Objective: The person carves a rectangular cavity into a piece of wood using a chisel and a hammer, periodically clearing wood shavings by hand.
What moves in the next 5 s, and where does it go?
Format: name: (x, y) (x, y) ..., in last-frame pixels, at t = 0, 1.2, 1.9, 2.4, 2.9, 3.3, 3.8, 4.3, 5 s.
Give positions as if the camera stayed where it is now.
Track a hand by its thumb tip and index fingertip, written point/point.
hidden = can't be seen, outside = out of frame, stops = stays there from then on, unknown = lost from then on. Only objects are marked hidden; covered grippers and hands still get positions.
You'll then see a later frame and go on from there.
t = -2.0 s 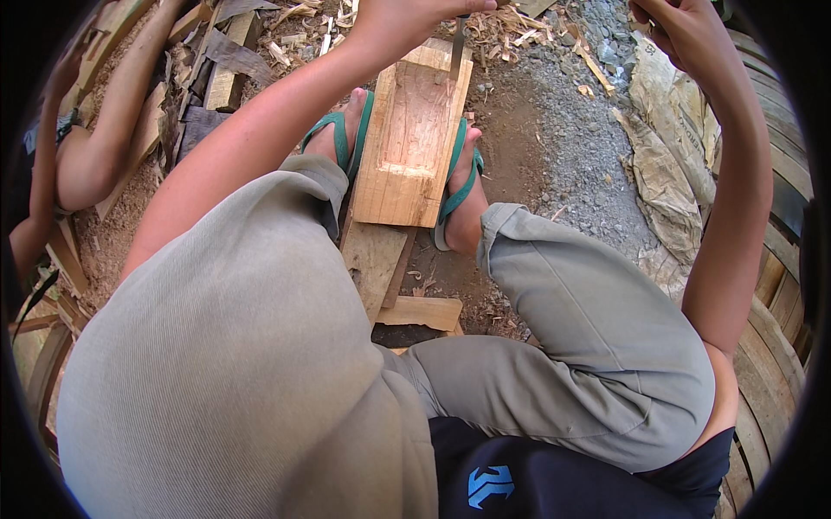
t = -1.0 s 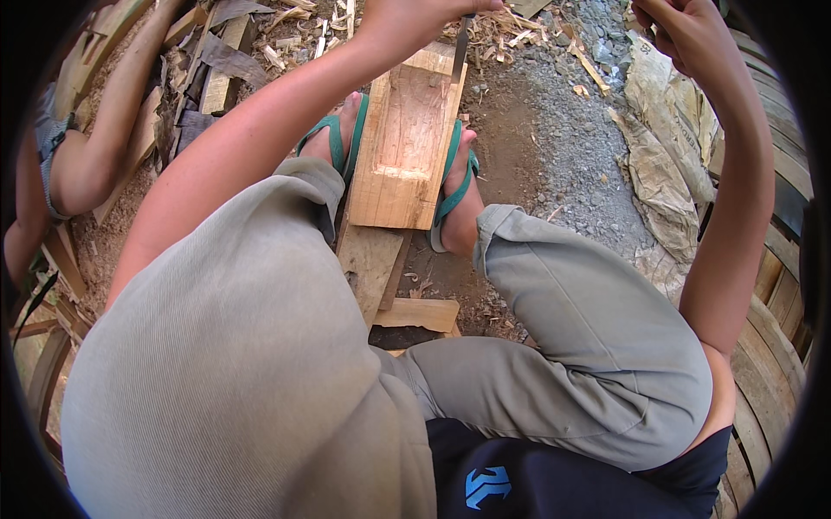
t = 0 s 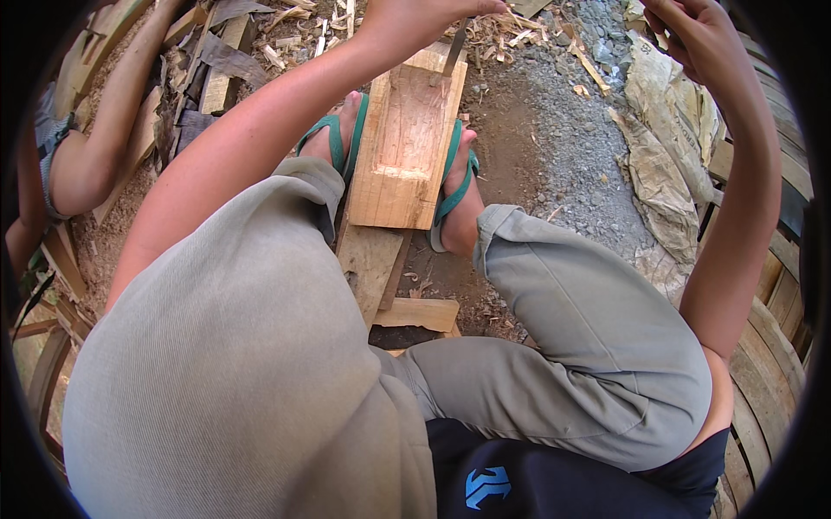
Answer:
right hand: outside (624, 4)/outside outside outside outside outside outside outside (622, 3)/outside

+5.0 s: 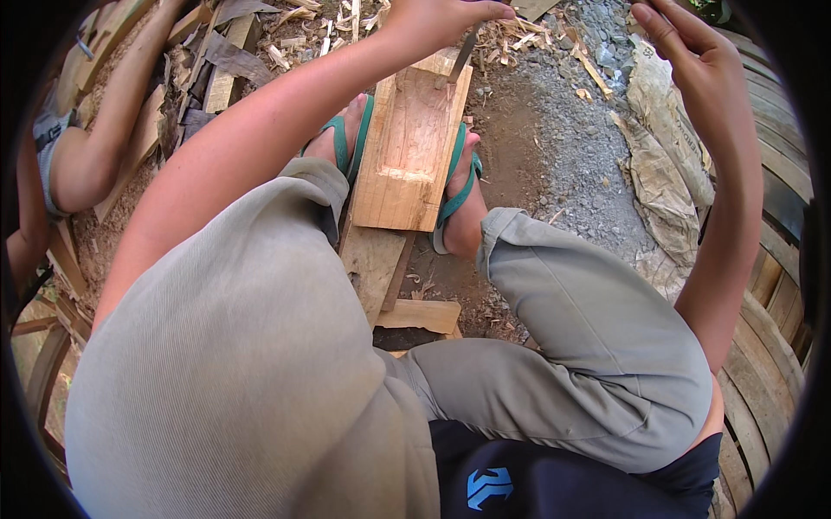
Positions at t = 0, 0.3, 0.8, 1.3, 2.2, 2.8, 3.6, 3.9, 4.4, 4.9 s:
blue-handled chisel: (466, 48) (467, 43) (466, 42) (467, 46) (469, 46) (456, 48) (449, 31) (455, 43) (465, 43) (476, 44)
left hand: (506, 8)/outside (504, 7)/outside (498, 9)/outside (500, 15)/(492, 4) (507, 21)/(497, 5) (478, 10)/outside (459, 11)/outside (467, 35)/(481, 13) (475, 45)/(492, 19) (482, 55)/(504, 28)
right hand: (627, 9)/outside (619, 5)/outside outside (615, 4)/outside (635, 9)/outside (621, 23)/(617, 4) (631, 18)/outside unknown

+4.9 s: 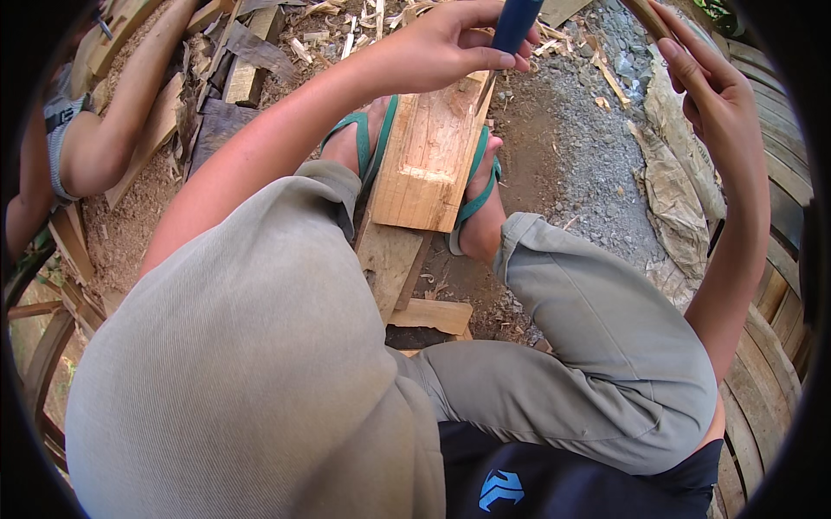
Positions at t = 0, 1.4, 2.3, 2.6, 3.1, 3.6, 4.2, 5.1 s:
blue-handled chisel: (504, 49) (492, 64) (493, 99) (479, 40) (485, 54) (486, 57) (491, 60) (512, 77)
claw hammer with wooden handle: (648, 17) (645, 52) (627, 72) (683, 94) (677, 116) (662, 114) (661, 116) (644, 78)
left hand: (510, 60)/(531, 34) (492, 81)/(525, 50) (489, 107)/(516, 90) (492, 53)/(504, 25) (498, 68)/(509, 44) (497, 69)/(508, 50) (504, 74)/(515, 54) (512, 95)/(535, 83)
right hand: (654, 36)/(650, 5) (714, 201)/(714, 114) (682, 209)/(684, 123) (716, 212)/(728, 151) (708, 230)/(716, 169) (700, 229)/(708, 164) (700, 228)/(710, 163) (691, 199)/(691, 125)

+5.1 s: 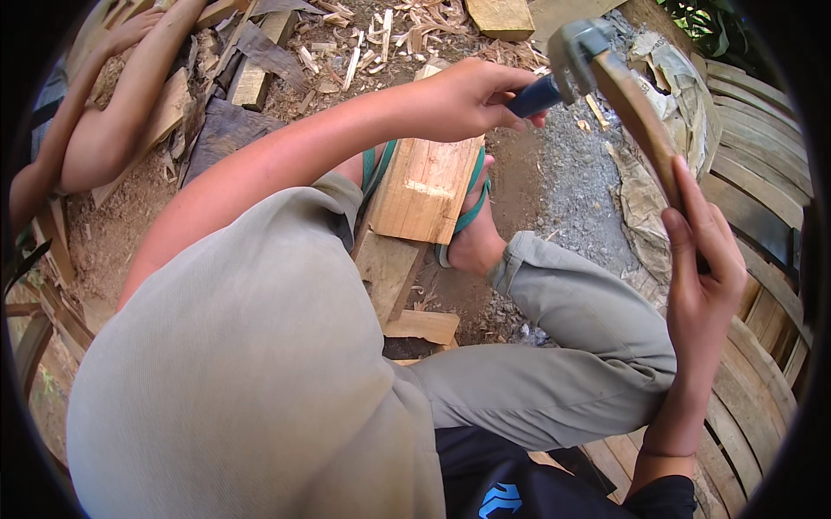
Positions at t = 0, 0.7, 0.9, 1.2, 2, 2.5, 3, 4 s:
blue-handled chisel: (518, 105) (500, 101) (511, 84) (509, 96) (509, 111) (511, 117) (514, 121) (519, 128)
claw hammer with wooden handle: (638, 117) (690, 124) (678, 129) (666, 133) (650, 133) (627, 126) (610, 152) (629, 151)
left hand: (517, 121)/(537, 112) (493, 116)/(520, 107) (509, 104)/(532, 90) (511, 114)/(533, 100) (511, 132)/(531, 114) (514, 135)/(534, 126) (505, 133)/(540, 122) (512, 149)/(545, 127)
right hand: (670, 213)/(672, 156) (705, 231)/(715, 177) (695, 228)/(708, 177) (690, 231)/(700, 180) (673, 239)/(685, 183) (657, 242)/(659, 181) (653, 248)/(658, 192) (658, 248)/(665, 196)

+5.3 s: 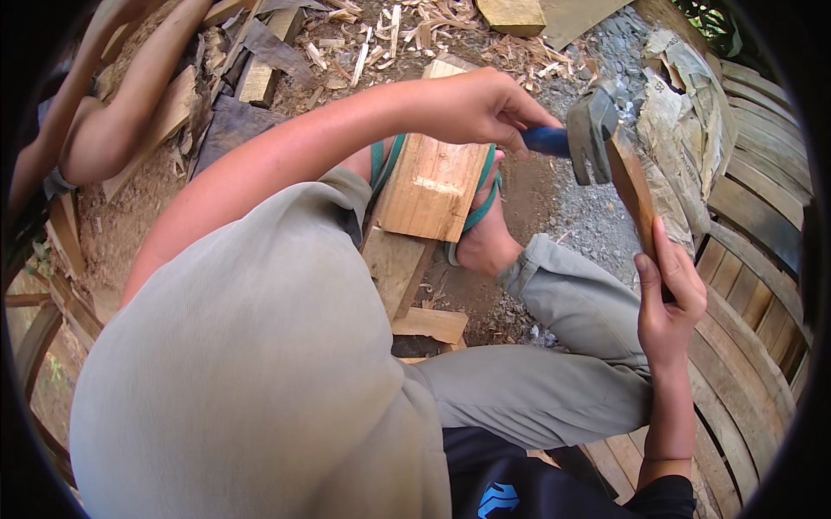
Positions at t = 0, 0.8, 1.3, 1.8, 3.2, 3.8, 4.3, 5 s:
blue-handled chisel: (534, 139) (528, 141) (475, 50) (478, 73) (530, 110) (486, 80) (513, 103) (509, 113)
claw hammer with wooden handle: (628, 182) (610, 198) (668, 212) (659, 206) (650, 165) (588, 113) (611, 110) (588, 132)
left hand: (518, 146)/(563, 128) (518, 149)/(555, 135) (480, 63)/(491, 40) (481, 86)/(495, 64) (516, 123)/(546, 103) (489, 103)/(513, 81) (508, 121)/(537, 99) (501, 126)/(532, 105)
right hand: (653, 257)/(668, 212) (619, 285)/(648, 246) (645, 279)/(671, 244) (632, 276)/(659, 240) (657, 261)/(675, 207) (629, 222)/(632, 157) (650, 219)/(657, 154) (634, 231)/(638, 171)

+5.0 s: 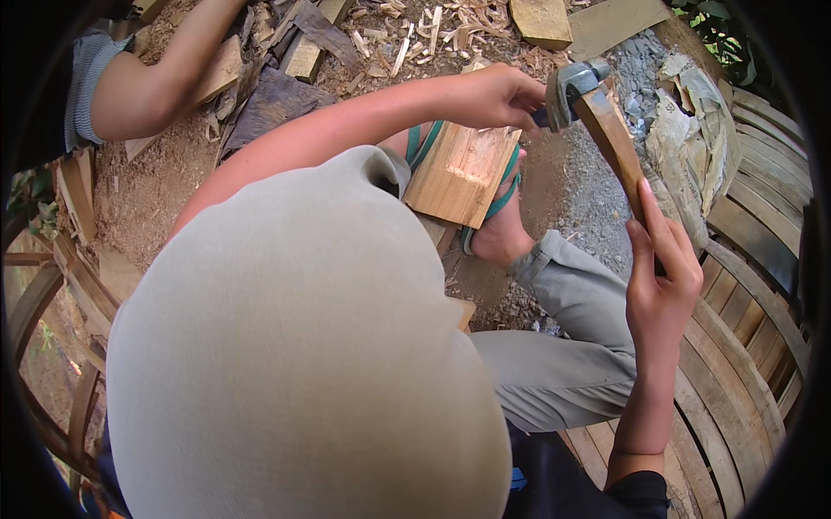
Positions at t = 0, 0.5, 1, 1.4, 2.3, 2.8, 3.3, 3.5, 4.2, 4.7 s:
blue-handled chisel: (540, 118) (577, 146) (512, 94) (535, 109) (571, 124) (514, 75) (519, 89) (521, 90) (542, 117) (523, 78)
claw hammer with wooden handle: (612, 143) (678, 173) (640, 126) (608, 124) (659, 170) (645, 151) (652, 147) (622, 114) (616, 136) (675, 160)
left hand: (533, 129)/(561, 114) (561, 147)/(591, 136) (510, 107)/(532, 95) (532, 125)/(555, 110) (561, 133)/(583, 122) (509, 93)/(530, 80) (512, 101)/(533, 91) (514, 103)/(538, 93) (535, 129)/(566, 112) (524, 88)/(544, 79)
right hand: (641, 230)/(649, 179) (671, 251)/(692, 211) (649, 227)/(664, 176) (651, 222)/(658, 166) (666, 248)/(681, 207) (661, 243)/(676, 195) (663, 237)/(678, 190) (652, 217)/(659, 166) (656, 219)/(661, 170) (682, 241)/(695, 199)

